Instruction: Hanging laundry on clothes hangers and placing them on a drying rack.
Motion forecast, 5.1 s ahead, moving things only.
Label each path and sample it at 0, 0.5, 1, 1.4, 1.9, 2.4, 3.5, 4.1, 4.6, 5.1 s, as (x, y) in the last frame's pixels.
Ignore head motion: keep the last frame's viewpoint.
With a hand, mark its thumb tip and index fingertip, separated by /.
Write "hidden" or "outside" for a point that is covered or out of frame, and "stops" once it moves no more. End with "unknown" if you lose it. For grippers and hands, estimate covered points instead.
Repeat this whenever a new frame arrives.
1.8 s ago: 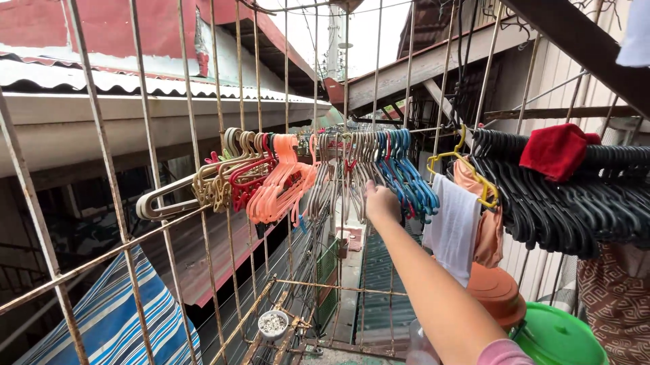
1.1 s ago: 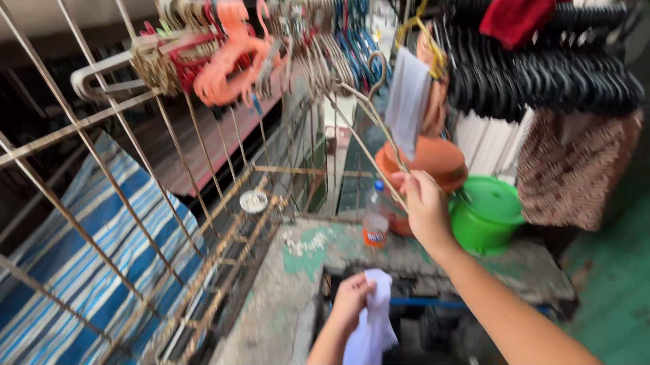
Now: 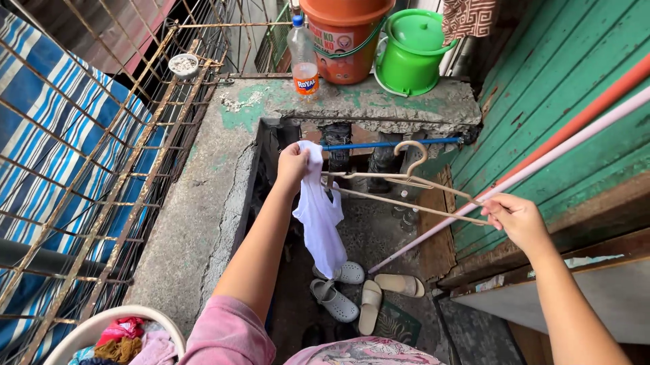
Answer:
beige plastic hanger: (404, 191) (435, 176) (388, 191) (402, 187) (418, 188) (340, 192) (373, 184) (373, 184) (377, 177) (382, 160)
white tank top: (320, 213) (320, 201) (328, 211) (336, 238) (335, 235) (338, 232) (340, 219) (356, 226) (357, 225) (367, 212)
pink forked pole: (513, 180) (513, 180) (513, 180) (513, 180) (513, 180) (513, 180) (513, 180) (513, 180) (513, 180) (564, 152)
left hand: (309, 148)/(313, 147) (310, 152)/(313, 151) (330, 155)/(327, 150) (336, 187)/(335, 180) (337, 189)/(334, 181) (274, 198)/(277, 190) (309, 180)/(314, 174) (312, 179)/(315, 172) (313, 179)/(312, 160) (318, 165)/(316, 162)
right hand: (486, 204)/(482, 209) (516, 197)/(516, 206) (459, 203)/(459, 214) (477, 191)/(471, 199) (354, 223)/(354, 219) (427, 190)/(416, 187) (435, 176)/(433, 175) (452, 182)/(447, 178) (443, 189)/(443, 182) (510, 168)/(545, 161)

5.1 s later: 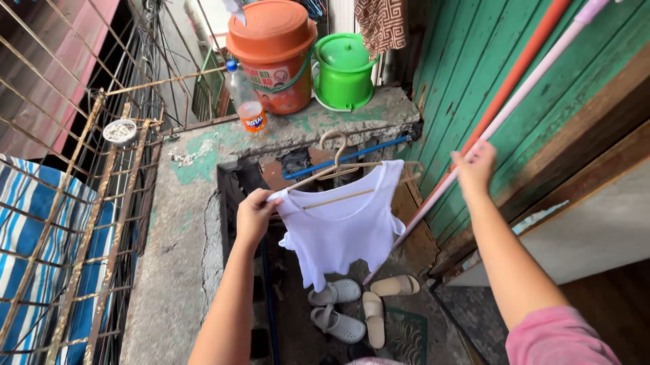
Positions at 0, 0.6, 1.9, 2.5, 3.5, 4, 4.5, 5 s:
beige plastic hanger: (340, 178) (322, 104) outside outside hidden hidden hidden hidden
white tank top: (341, 231) (327, 176) (336, 151) (334, 81) outside hidden hidden hidden
pink forked pole: (487, 134) (433, 109) (364, 150) (379, 114) outside hidden outside outside
left hand: (282, 200)/(279, 198) (260, 131)/(254, 127) (225, 29)/(220, 28) (347, 210)/(335, 180) outside outside outside outside
right hand: (451, 155)/(477, 141) (406, 150)/(398, 147) (352, 160)/(345, 171) (356, 129)/(341, 129) unknown

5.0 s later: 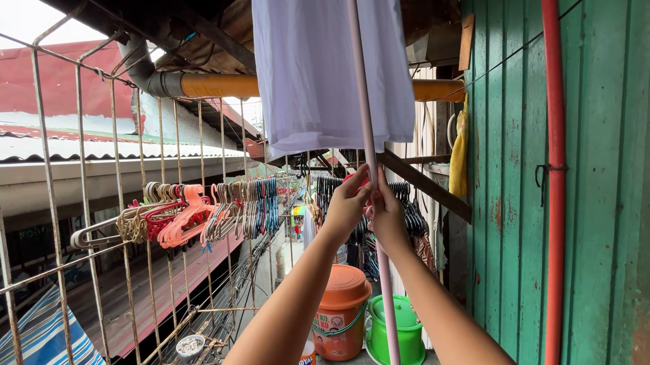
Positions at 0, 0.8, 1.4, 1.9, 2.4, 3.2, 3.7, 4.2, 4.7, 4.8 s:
white tank top: (333, 71) (327, 143) hidden hidden hidden hidden hidden hidden hidden hidden
pink forked pole: (372, 167) (384, 268) outside outside outside outside outside outside outside hidden
left hand: (370, 184)/(367, 167) (390, 290)/(381, 274) outside outside outside outside unknown
right hand: (373, 193)/(377, 170) outside/(380, 348) outside outside outside outside outside outside outside outside

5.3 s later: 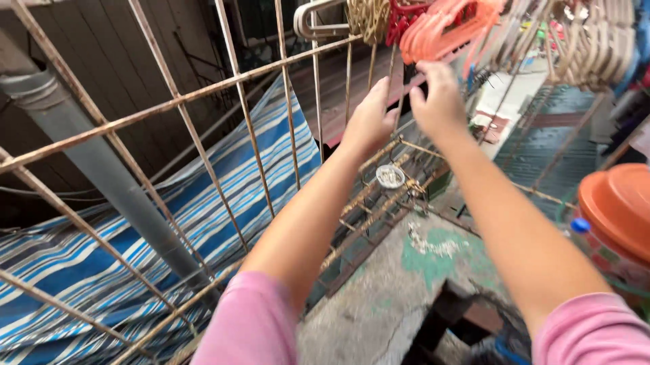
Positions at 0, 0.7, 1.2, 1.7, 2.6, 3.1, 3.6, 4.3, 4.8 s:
red clip hanger: (402, 20) outside (434, 8) outside outside outside (436, 51) (310, 192) outside
left hand: (396, 113)/(386, 77) (414, 29)/(421, 13) (416, 34)/(423, 16) (423, 26)/(423, 13) (404, 24)/(403, 12) (422, 22)/(411, 10) (427, 56)/(426, 47) (245, 214)/(219, 193) outside
right hand: (415, 90)/(420, 67) (435, 31)/(439, 31) (422, 4)/outside outside (417, 21)/(412, 19) (445, 18)/(444, 16) (411, 84)/(412, 76) (408, 149)/(389, 148) (104, 195)/(95, 205)

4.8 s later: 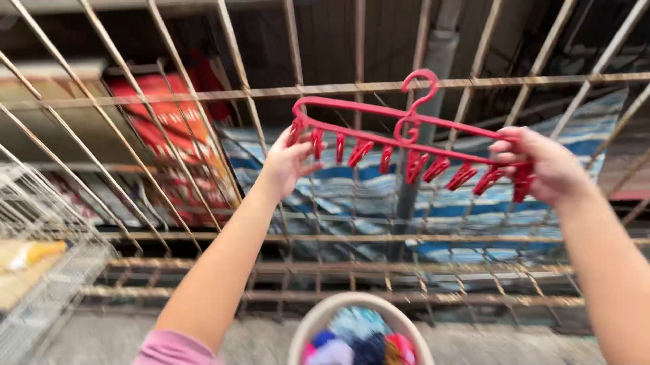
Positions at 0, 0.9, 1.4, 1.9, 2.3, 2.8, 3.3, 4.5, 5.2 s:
cream laundry basin: (357, 340) (357, 340) (353, 322) (349, 303) (345, 288) (340, 290) (333, 282) stops
red clip hanger: (408, 132) (361, 114) (353, 118) stops
dark navy garment: (370, 350) (370, 350) (370, 350) (370, 350) (370, 350) (370, 350) (370, 350) (333, 264) (331, 249)
left hand: (311, 141)/(311, 124) (273, 152)/(279, 150) unknown
right hand: (524, 128)/(506, 132) (470, 126)/(474, 115) unknown

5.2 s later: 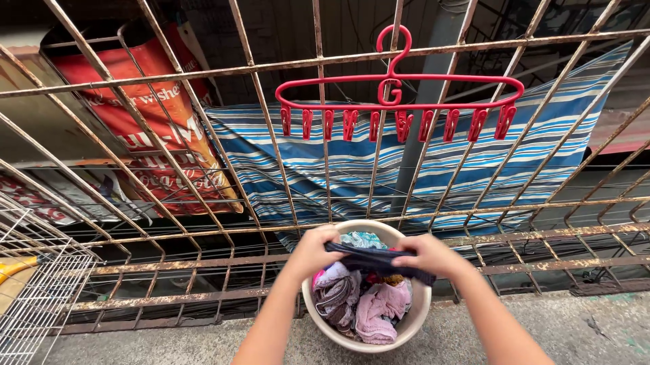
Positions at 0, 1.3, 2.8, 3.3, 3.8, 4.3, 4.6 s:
dark navy garment: (378, 261) (339, 246) (313, 207) (314, 212) (326, 228) (348, 222) (337, 198)
left hand: (344, 253)/(331, 247) (316, 194)/(316, 191) (281, 152)/(282, 148) (281, 153)/(281, 150) (286, 155)/(287, 153) (290, 155)/(286, 154) (368, 210)/(366, 179)
right hand: (397, 260)/(397, 253) (329, 206)/(326, 199) (286, 120)/(273, 118) (298, 126)/(283, 129) (325, 207)/(325, 198) (410, 238)/(404, 231) (377, 216)/(364, 208)

